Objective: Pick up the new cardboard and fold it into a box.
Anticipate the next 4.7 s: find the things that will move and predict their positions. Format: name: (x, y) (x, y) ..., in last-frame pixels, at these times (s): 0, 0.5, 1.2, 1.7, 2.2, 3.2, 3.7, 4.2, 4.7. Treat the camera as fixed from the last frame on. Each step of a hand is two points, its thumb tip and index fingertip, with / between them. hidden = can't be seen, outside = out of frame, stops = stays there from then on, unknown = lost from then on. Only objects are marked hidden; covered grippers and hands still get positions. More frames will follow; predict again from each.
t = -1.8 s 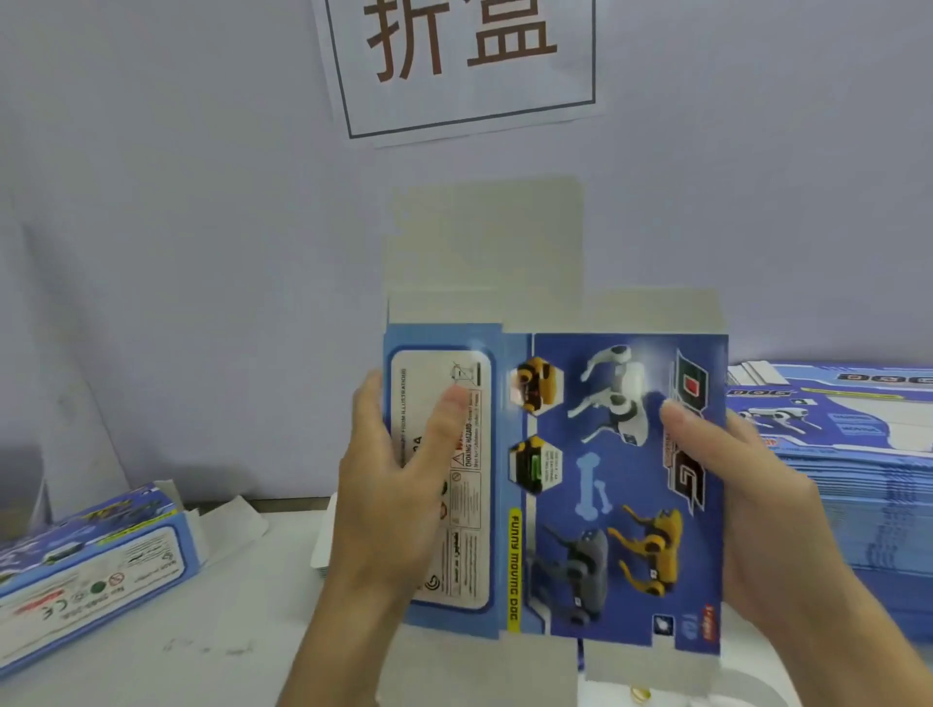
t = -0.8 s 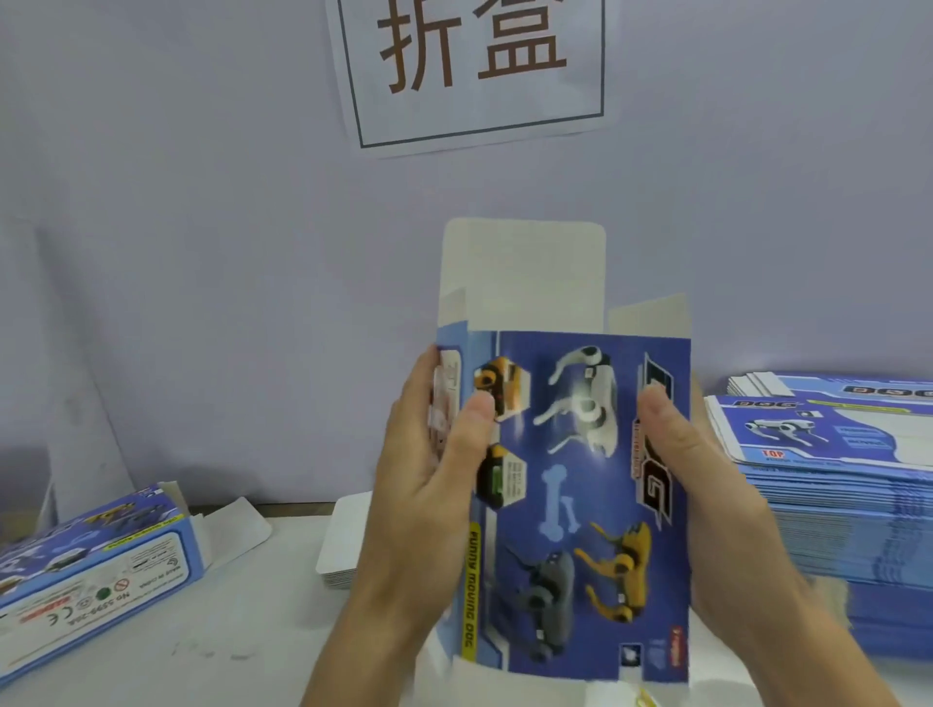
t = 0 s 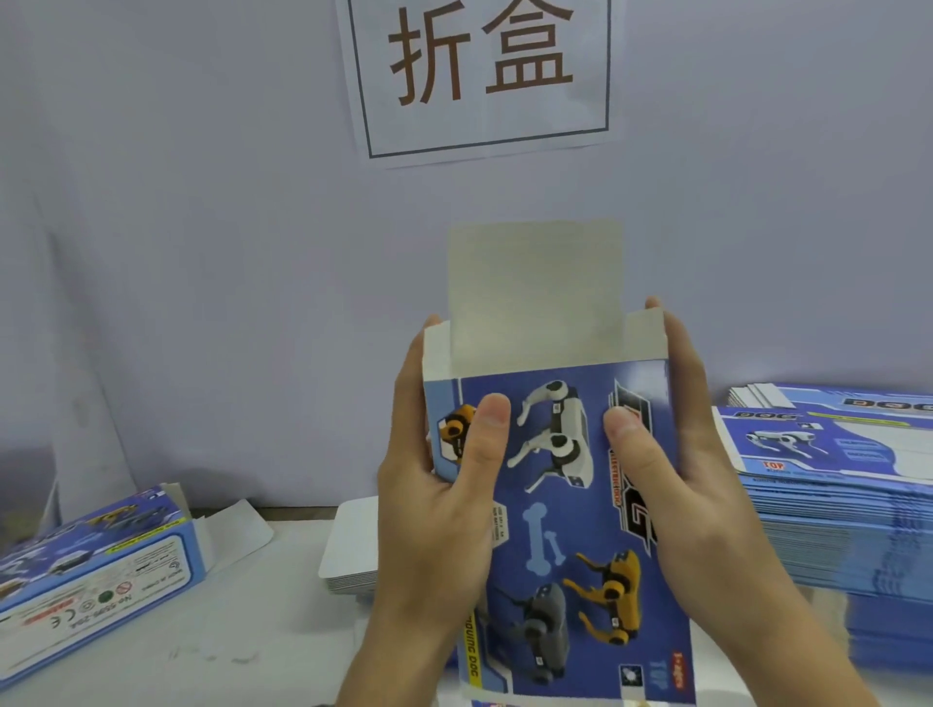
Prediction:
blue robot dog toy box: (561, 525) (563, 564) (554, 563) (556, 561) (552, 554) (548, 551) (540, 556) (548, 558) (551, 561)
left hand: (507, 401)/(457, 326) (487, 388)/(482, 444) (441, 401)/(478, 407) (502, 422)/(490, 395) (474, 395)/(475, 392) (498, 404)/(486, 379) (464, 421)/(475, 394) (486, 413)/(485, 389) (513, 422)/(513, 407)
right hand: (618, 414)/(655, 303) (629, 383)/(599, 434) (658, 378)/(595, 402) (631, 418)/(595, 382) (624, 407)/(594, 374) (628, 402)/(595, 394) (626, 402)/(579, 396) (647, 413)/(596, 398) (639, 418)/(593, 415)

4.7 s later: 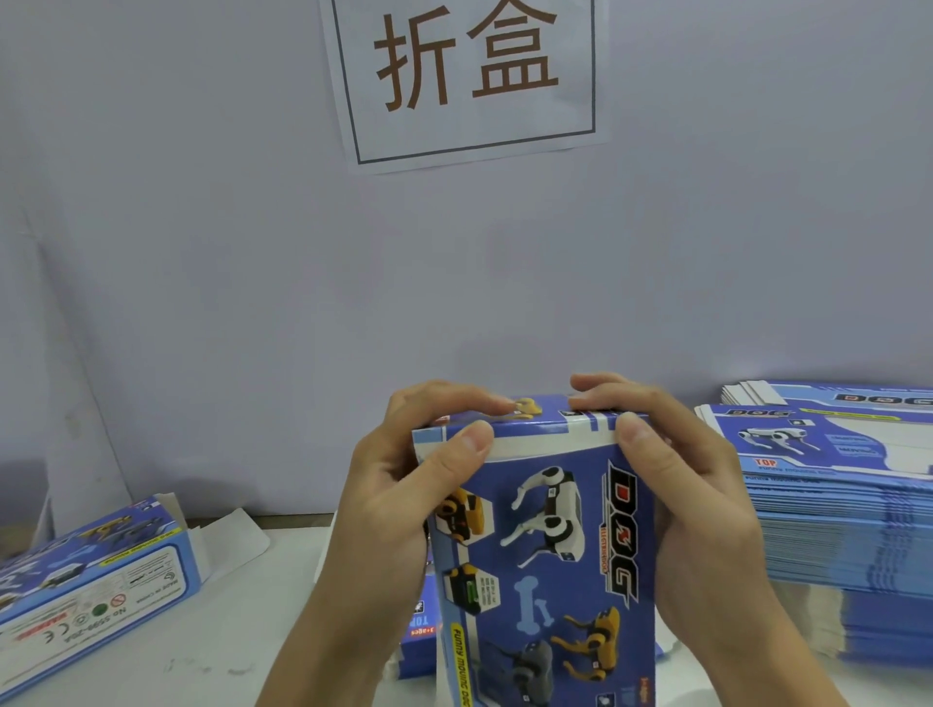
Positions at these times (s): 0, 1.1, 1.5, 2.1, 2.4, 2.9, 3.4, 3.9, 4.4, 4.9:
blue robot dog toy box: (539, 566) (554, 575) (548, 575) (425, 443) (483, 385) hidden (489, 618) (523, 659) (530, 660) (551, 655)
left hand: (499, 426)/(500, 411) (497, 451)/(502, 431) (514, 450)/(502, 418) (286, 428)/(301, 441) (425, 427)/(431, 436) (399, 413)/(398, 386) (451, 422)/(452, 438) (473, 475)/(473, 426) (473, 471)/(482, 468) (486, 482)/(486, 481)
right hand: (626, 419)/(580, 417) (594, 446)/(581, 418) (593, 431)/(578, 397) (526, 506)/(532, 546) (621, 392)/(674, 349) (567, 469)/(655, 345) (558, 424)/(532, 400) (570, 472)/(552, 439) (582, 480)/(559, 461) (579, 486)/(555, 466)

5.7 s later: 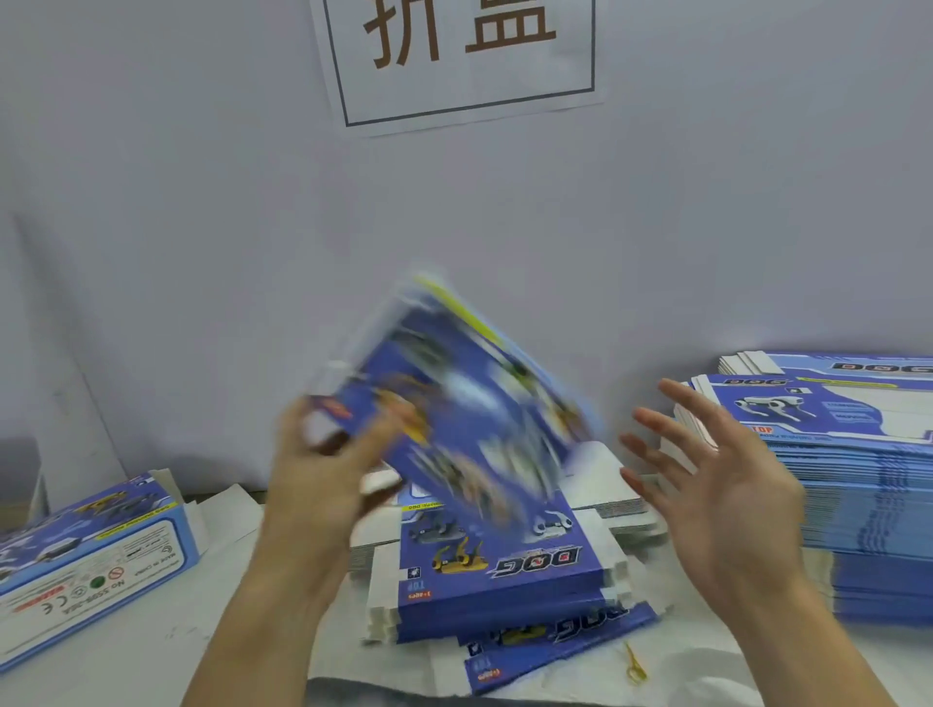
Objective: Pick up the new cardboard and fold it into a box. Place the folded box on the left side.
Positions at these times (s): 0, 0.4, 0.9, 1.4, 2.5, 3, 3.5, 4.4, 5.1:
blue robot dog toy box: (452, 408) (45, 413) (139, 648) stops
blue robot dog toy box: (488, 542) (488, 542) (477, 468) (610, 411) (554, 502) (561, 518) (561, 537) (533, 514) (554, 505)
left hand: (407, 419)/(359, 382) (515, 547)/(486, 478) (494, 479)/(487, 486) (485, 415)/(443, 372) (502, 381)/(439, 333) (525, 390)/(499, 360) (454, 399)/(437, 313) (446, 404)/(492, 377) (492, 407)/(483, 363)
right hand: (706, 406)/(654, 384) (600, 462)/(579, 450) (626, 448)/(623, 448) (609, 442)/(593, 418) (559, 446)/(570, 338) (570, 406)/(576, 327) (630, 381)/(601, 293) (632, 389)/(579, 389) (601, 391)/(581, 354)

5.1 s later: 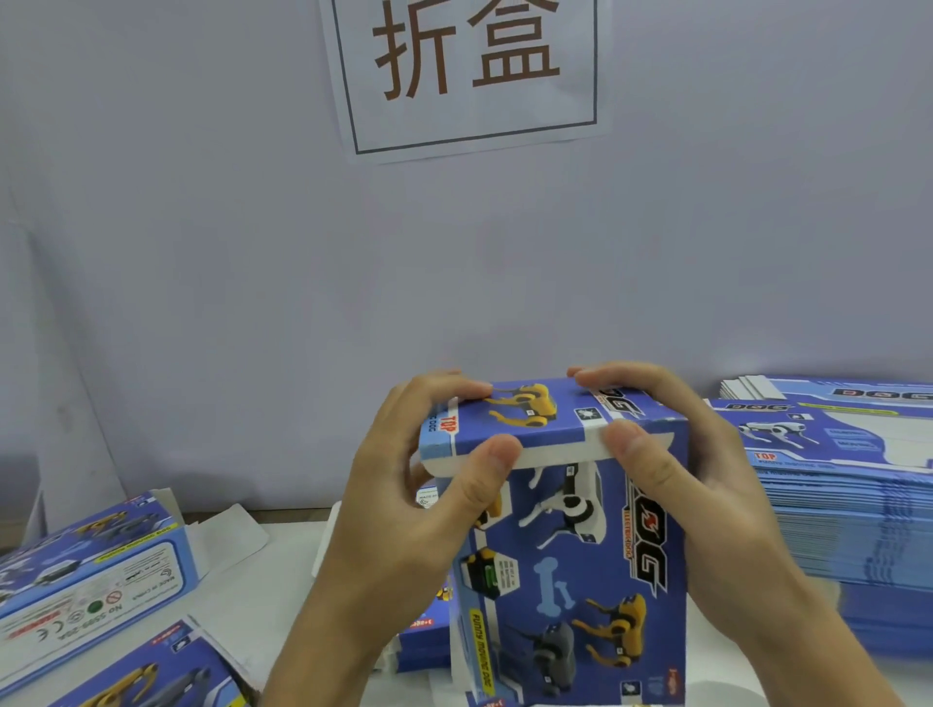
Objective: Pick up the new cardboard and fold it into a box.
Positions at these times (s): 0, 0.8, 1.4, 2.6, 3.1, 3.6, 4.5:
blue robot dog toy box: (569, 547) (574, 549) (578, 552) (584, 550) (579, 551) (550, 538) (592, 379)
left hand: (501, 437)/(490, 391) (524, 384)/(493, 359) (488, 410)/(528, 398) (473, 404)/(538, 414) (540, 448)/(556, 426) (495, 411)/(483, 375) (506, 427)/(472, 409)
right hand: (608, 422)/(587, 384) (629, 387)/(588, 377) (645, 427)/(607, 418) (651, 436)/(611, 426) (656, 438)/(617, 434) (636, 383)/(619, 335) (638, 399)/(593, 407)

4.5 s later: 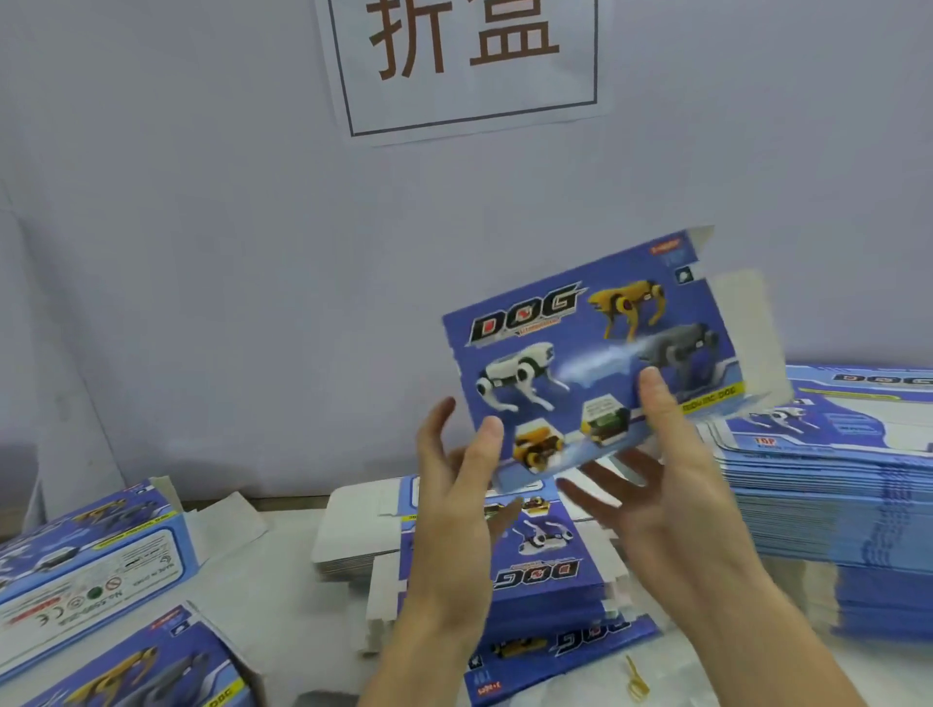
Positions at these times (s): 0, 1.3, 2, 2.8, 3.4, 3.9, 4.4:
blue robot dog toy box: (590, 361) (492, 429) (494, 436) (520, 442) (529, 423) (519, 574) (535, 584)
left hand: (503, 411)/(469, 393) (428, 388)/(404, 404) (423, 385)/(396, 394) (487, 378)/(433, 405) (397, 419)/(438, 423) (476, 389)/(404, 331) (452, 397)/(496, 412)
right hand: (637, 381)/(591, 391) (547, 420)/(520, 414) (544, 435)/(507, 414) (573, 414)/(514, 398) (542, 416)/(559, 382) (579, 414)/(594, 325) (643, 406)/(562, 401)

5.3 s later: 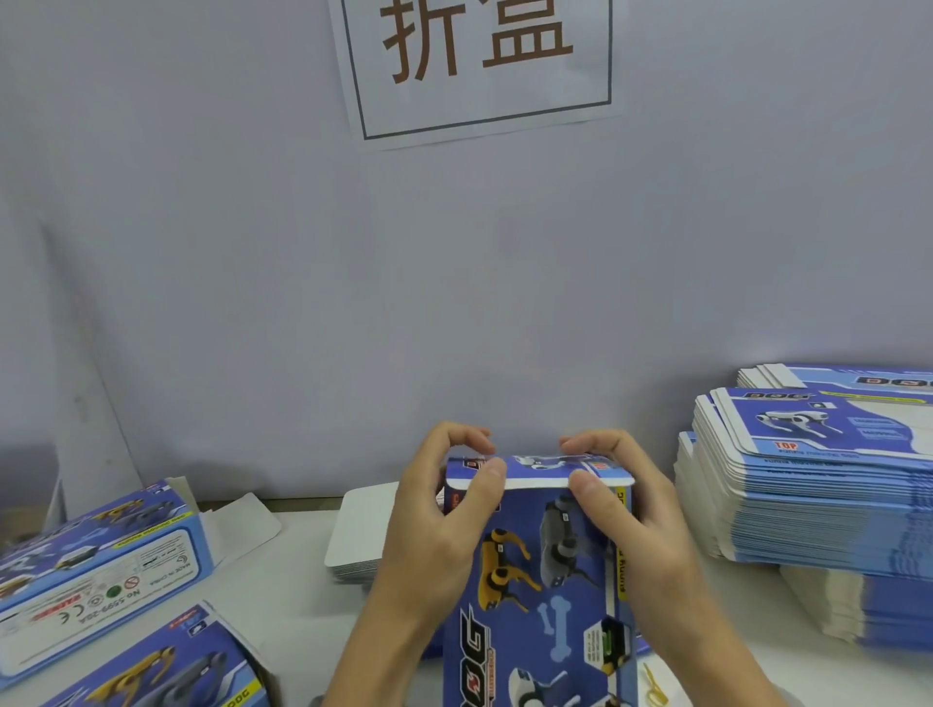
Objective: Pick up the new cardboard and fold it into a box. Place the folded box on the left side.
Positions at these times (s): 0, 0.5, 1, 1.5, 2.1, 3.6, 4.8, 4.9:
blue robot dog toy box: (163, 671) (163, 671) (163, 671) (119, 697) (501, 433) (536, 456) hidden hidden
blue robot dog toy box: (542, 598) (548, 590) (63, 338) outside stops
left hand: (511, 446)/(499, 456) (542, 529)/(496, 428) (358, 406)/(321, 421) (293, 667)/(266, 574) (612, 482)/(604, 387) (456, 448)/(453, 425) unknown
right hand: (574, 475)/(563, 456) (607, 455)/(593, 429) (677, 430)/(641, 393) (634, 445)/(613, 419) (599, 434)/(537, 421) (645, 446)/(615, 416) unknown

